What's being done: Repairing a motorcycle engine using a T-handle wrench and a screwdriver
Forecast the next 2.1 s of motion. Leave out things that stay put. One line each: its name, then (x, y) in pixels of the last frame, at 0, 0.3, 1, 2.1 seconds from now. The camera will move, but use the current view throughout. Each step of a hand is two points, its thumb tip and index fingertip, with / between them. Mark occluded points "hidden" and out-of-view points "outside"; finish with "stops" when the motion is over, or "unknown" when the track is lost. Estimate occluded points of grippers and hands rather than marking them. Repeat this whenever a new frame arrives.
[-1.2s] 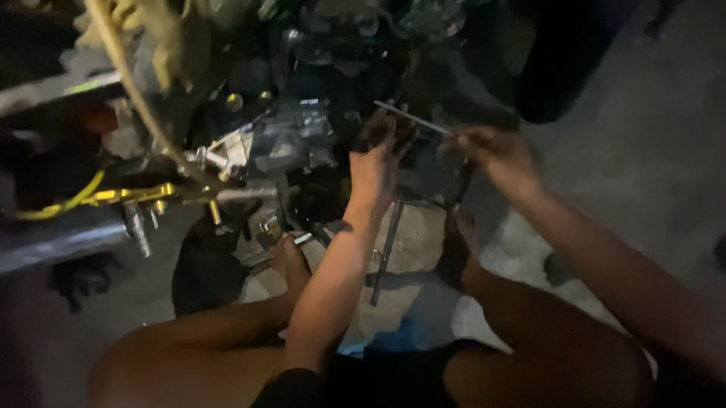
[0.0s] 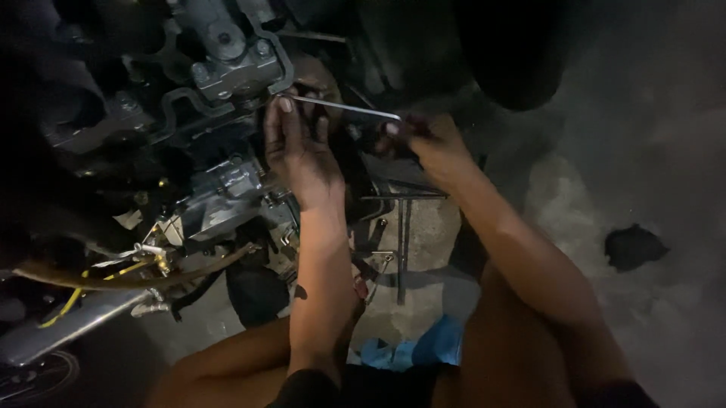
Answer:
screwdriver: (369, 111) (405, 162) (385, 177) hidden
T-handle wrench: (429, 189) (429, 189) hidden (431, 267)
left hand: (286, 103)/(279, 98) (334, 150)/(324, 140) (364, 201)/(359, 190) (357, 88)/(319, 48)
right hand: (392, 129)/(390, 128) (436, 170)/(436, 165) (421, 195)/(434, 197) (424, 212)/(419, 195)

